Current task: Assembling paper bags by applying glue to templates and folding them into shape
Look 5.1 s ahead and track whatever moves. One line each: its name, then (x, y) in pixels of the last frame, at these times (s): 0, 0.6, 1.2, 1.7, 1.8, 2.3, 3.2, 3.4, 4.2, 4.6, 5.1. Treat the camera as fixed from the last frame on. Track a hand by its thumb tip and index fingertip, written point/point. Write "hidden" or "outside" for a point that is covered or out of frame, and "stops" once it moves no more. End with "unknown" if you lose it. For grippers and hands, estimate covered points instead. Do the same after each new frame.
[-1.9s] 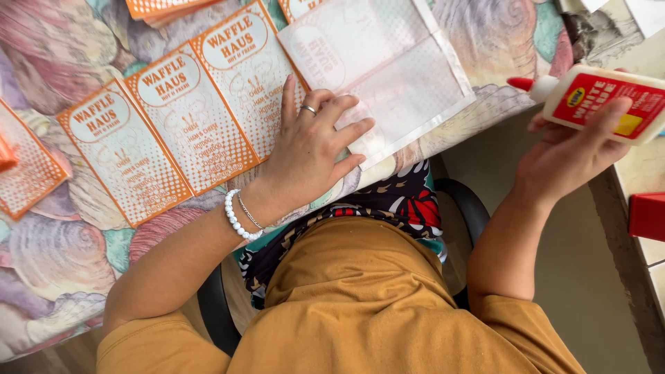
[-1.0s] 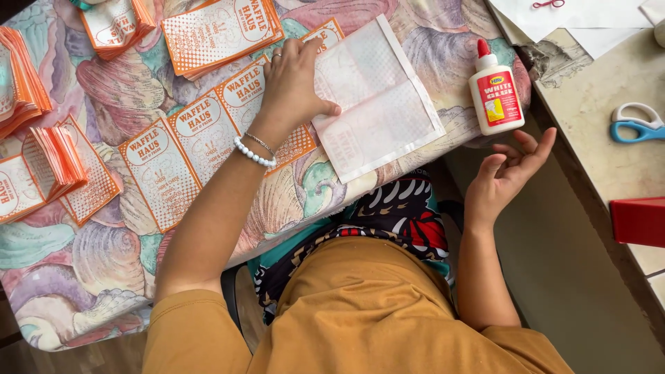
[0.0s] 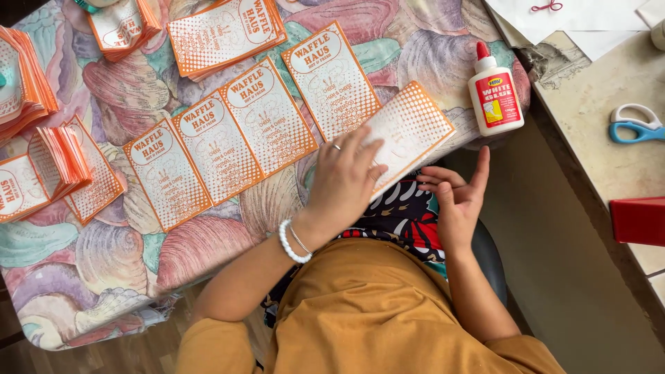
orange and white Waffle Haus paper bag template: (403, 133) (396, 145) (392, 215) (378, 223) (377, 225) (373, 230) (320, 227) (334, 216) (332, 205) (326, 207) (331, 212)
left hand: (388, 166)/(381, 144) (384, 192)/(387, 180) (383, 201)/(377, 186) (349, 214)/(349, 204) (348, 215)/(347, 206) (338, 219)/(340, 213) (311, 219)/(313, 213) (309, 210)/(311, 203) (280, 205)/(281, 196) (249, 206)/(256, 200) (247, 205)/(256, 203)
right hand: (446, 181)/(487, 149) (420, 165)/(492, 140) (424, 217)/(507, 149) (418, 213)/(502, 162) (416, 214)/(500, 163) (417, 216)/(495, 164) (321, 207)/(332, 204) (356, 195)/(366, 175) (396, 215)/(435, 119) (394, 179)/(442, 124) (411, 180)/(459, 128)

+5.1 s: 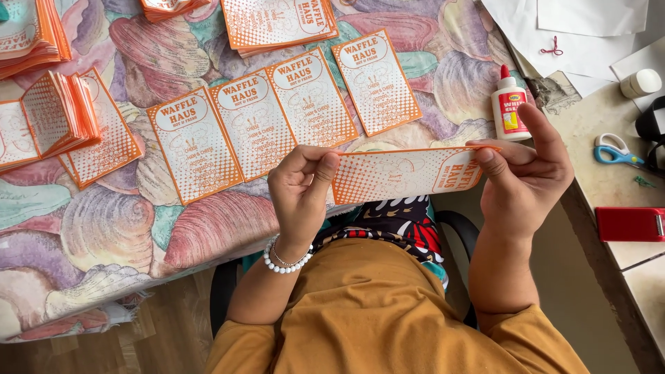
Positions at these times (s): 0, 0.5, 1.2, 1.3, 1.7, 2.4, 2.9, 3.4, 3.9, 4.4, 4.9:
orange and white Waffle Haus paper bag template: (407, 173) (416, 171) (399, 156) (390, 155) (386, 141) (388, 132) (386, 136) (367, 150) (387, 136) (460, 99) (451, 63)
left hand: (334, 156)/(337, 158) (339, 157)/(341, 156) (373, 198)/(378, 163) (375, 200)/(378, 164) (373, 197)/(377, 162) (368, 197)/(373, 159) (362, 198)/(365, 160) (360, 201)/(364, 163) (367, 201)/(367, 164) (403, 131)/(407, 124) (402, 105)/(408, 118)
right hand: (480, 152)/(528, 109) (488, 151)/(529, 108) (422, 134)/(421, 113) (393, 158)/(393, 130) (416, 149)/(407, 127) (434, 136)/(426, 119) (437, 141)/(428, 121) (384, 171)/(374, 142) (462, 162)/(487, 132) (505, 108)/(545, 53) (489, 54)/outside

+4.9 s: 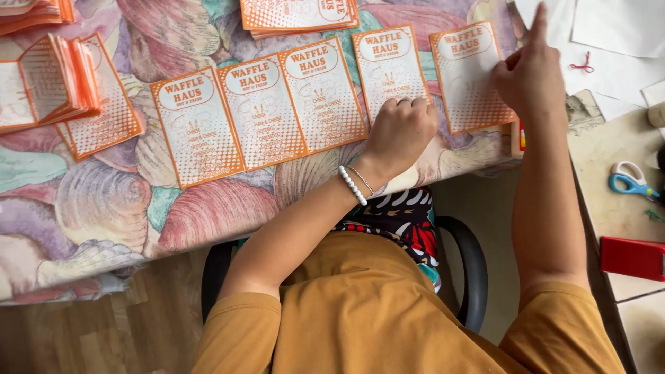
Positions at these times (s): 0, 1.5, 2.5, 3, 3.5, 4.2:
white glue bottle with red cap: (519, 137) (528, 126) (516, 163) (506, 163) (522, 179) (472, 156)
orange and white Waffle Haus paper bag template: (471, 78) (423, 72) stops
orange and white Waffle Haus paper bag template: (392, 75) (407, 125) (416, 121) (417, 120) (435, 120) (422, 123)
orange and white Waffle Haus paper bag template: (322, 95) (322, 95) (322, 95) (322, 95) (338, 99) (324, 98)
left hand: (414, 113)/(419, 127) (362, 197)/(381, 181) (409, 175)/(425, 157) (380, 167)/(419, 146) (381, 171)/(401, 155) (357, 173)/(368, 147)
right hand: (511, 69)/(548, 4) (512, 173)/(527, 129) (547, 165)/(525, 142) (507, 156)/(516, 142) (515, 183)/(545, 175) (476, 147)/(483, 140)

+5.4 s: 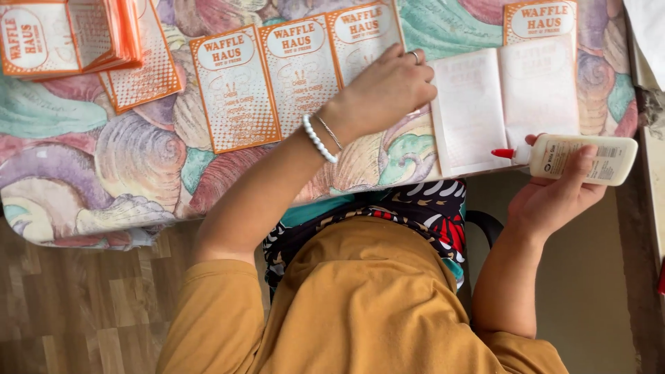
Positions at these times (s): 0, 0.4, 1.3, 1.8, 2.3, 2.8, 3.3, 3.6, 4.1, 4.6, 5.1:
white glue bottle with red cap: (577, 159) (572, 162) (607, 166) (570, 179) (491, 171) (497, 170) (520, 168) (501, 174) (547, 169) (559, 168) (549, 173)
orange and white Waffle Haus paper bag template: (503, 106) (511, 106) (495, 112) (489, 104) (486, 103) (485, 103) (486, 104) (486, 105) (487, 108) (490, 111) (494, 111)
left hand: (414, 98)/(412, 107) (419, 103)/(434, 106) (418, 177)/(434, 161) (412, 186)/(432, 155) stops
right hand: (591, 148)/(590, 138) (589, 154)/(587, 146) (609, 171)/(642, 153) (558, 182)/(593, 162) (466, 160)/(490, 174) (477, 158)/(502, 175) (498, 156)/(521, 171) (483, 165)/(526, 186) (529, 153)/(560, 163) (542, 153)/(567, 160) (540, 152)/(559, 163)

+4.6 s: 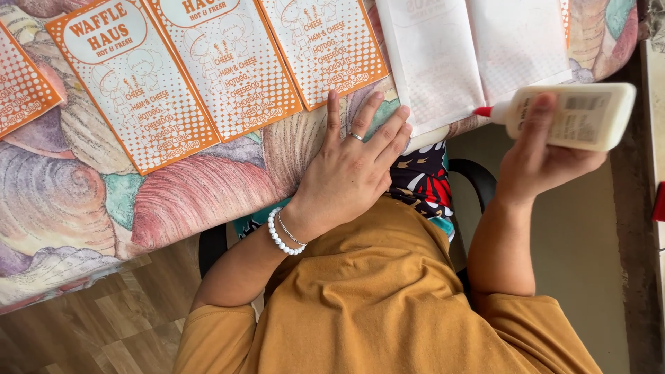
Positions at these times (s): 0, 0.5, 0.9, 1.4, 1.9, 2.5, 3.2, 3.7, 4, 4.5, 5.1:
white glue bottle with red cap: (565, 115) (554, 123) (614, 129) (541, 143) (520, 141) (514, 144) (593, 150) (631, 173) (625, 167) (633, 117) (493, 142)
orange and white Waffle Haus paper bag template: (474, 52) (480, 51) (476, 52) (491, 37) (496, 38) (494, 38) (495, 42) (480, 46) (473, 49) (457, 25) (440, 36)
left hand: (390, 169)/(410, 126) (391, 169)/(412, 126) (393, 165)/(414, 131) (444, 117)/(466, 101) (441, 119)/(467, 99) (446, 133)/(460, 113) (442, 58)/(451, 40) unknown
right hand: (544, 99)/(575, 104) (541, 99)/(564, 108) (645, 117)/(628, 122) (508, 153)/(515, 132) (501, 153)/(509, 134) (493, 152)/(498, 132) (546, 153)/(561, 142) (603, 174)/(602, 158) (600, 166)/(598, 152) (631, 114)/(647, 114) (456, 142)/(496, 123)

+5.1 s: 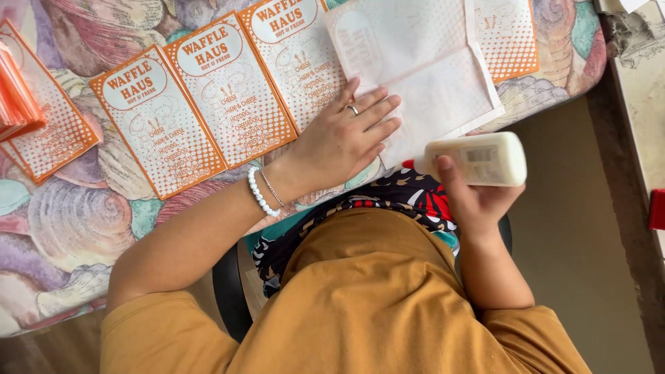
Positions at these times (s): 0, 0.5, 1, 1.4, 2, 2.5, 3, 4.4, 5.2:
white glue bottle with red cap: (473, 160) (449, 169) (461, 161) (468, 160) (524, 138) (544, 128) (546, 126) (560, 129) (601, 94)
orange and white Waffle Haus paper bag template: (416, 71) (404, 72) (404, 71) (403, 71) (404, 74) (412, 79) (408, 77) (403, 76) (427, 66)
left hand: (386, 145)/(399, 122) (386, 157)/(387, 81) (386, 159)/(384, 80) (384, 159)/(383, 78) (382, 158)/(382, 77) (381, 156)/(384, 78) (381, 157)/(383, 77) (381, 159)/(384, 80) (388, 70)/outside
right hand: (439, 161)/(474, 143) (427, 156)/(450, 147) (438, 148)/(465, 142) (446, 147)/(480, 148) (502, 131)/(551, 136) (528, 118)/(572, 121) (531, 112)/(576, 113) (549, 116)/(595, 121) (601, 102)/(643, 103)

